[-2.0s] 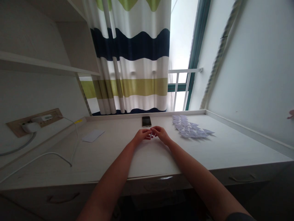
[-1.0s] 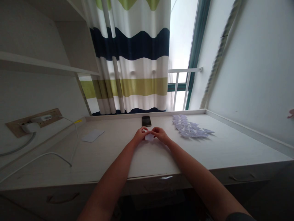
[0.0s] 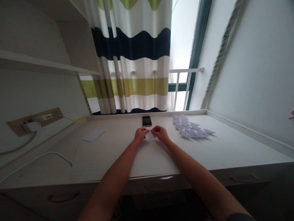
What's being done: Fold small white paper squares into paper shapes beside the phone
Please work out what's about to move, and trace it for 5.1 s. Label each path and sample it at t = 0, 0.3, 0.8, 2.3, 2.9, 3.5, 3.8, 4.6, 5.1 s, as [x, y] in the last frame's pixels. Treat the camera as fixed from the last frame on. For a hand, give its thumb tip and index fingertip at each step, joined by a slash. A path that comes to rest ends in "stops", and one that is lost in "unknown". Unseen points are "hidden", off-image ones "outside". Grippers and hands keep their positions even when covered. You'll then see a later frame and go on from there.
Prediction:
left hand: [149, 130]/[148, 132] [148, 129]/[148, 131] [148, 128]/[147, 129] [153, 135]/[153, 129] [153, 135]/[154, 129] [153, 134]/[152, 129] [153, 135]/[152, 129] [151, 131]/[149, 126] [153, 132]/[150, 128]

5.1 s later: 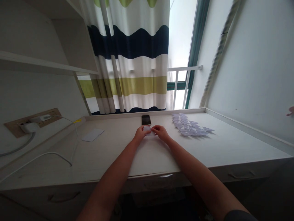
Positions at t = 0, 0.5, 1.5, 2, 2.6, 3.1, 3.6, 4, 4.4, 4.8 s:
small folded white paper: [148, 131] [150, 134] [150, 133] [150, 135] [150, 136] stops
left hand: [152, 131]/[149, 127] [152, 130]/[150, 129] [150, 128]/[149, 129] [152, 131]/[152, 130] [152, 132]/[149, 133] [153, 134]/[149, 134] [151, 131]/[151, 133] [152, 133]/[151, 135] stops

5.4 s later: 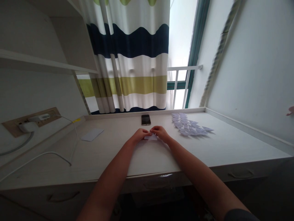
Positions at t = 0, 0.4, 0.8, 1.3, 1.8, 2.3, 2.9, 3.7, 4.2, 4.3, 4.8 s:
small folded white paper: [151, 137] [151, 136] [152, 134] [152, 133] [153, 133] [152, 133] [148, 132] stops
left hand: [153, 135]/[151, 136] [153, 133]/[152, 135] [152, 132]/[153, 134] [153, 131]/[153, 133] [152, 129]/[153, 132] [152, 130]/[151, 133] [150, 129]/[149, 130] [148, 129]/[148, 128] [149, 130]/[149, 129] stops

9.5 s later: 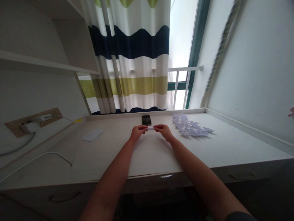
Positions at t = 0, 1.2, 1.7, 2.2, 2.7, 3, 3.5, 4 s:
left hand: [149, 129]/[148, 127] [149, 131]/[149, 132] [151, 132]/[150, 133] [149, 129]/[149, 130] [148, 128]/[149, 129] [149, 128]/[149, 129] [152, 131]/[151, 132] [153, 134]/[152, 134]
right hand: [154, 129]/[153, 127] [152, 130]/[152, 132] [151, 132]/[152, 133] [153, 129]/[153, 130] [153, 127]/[152, 129] stops

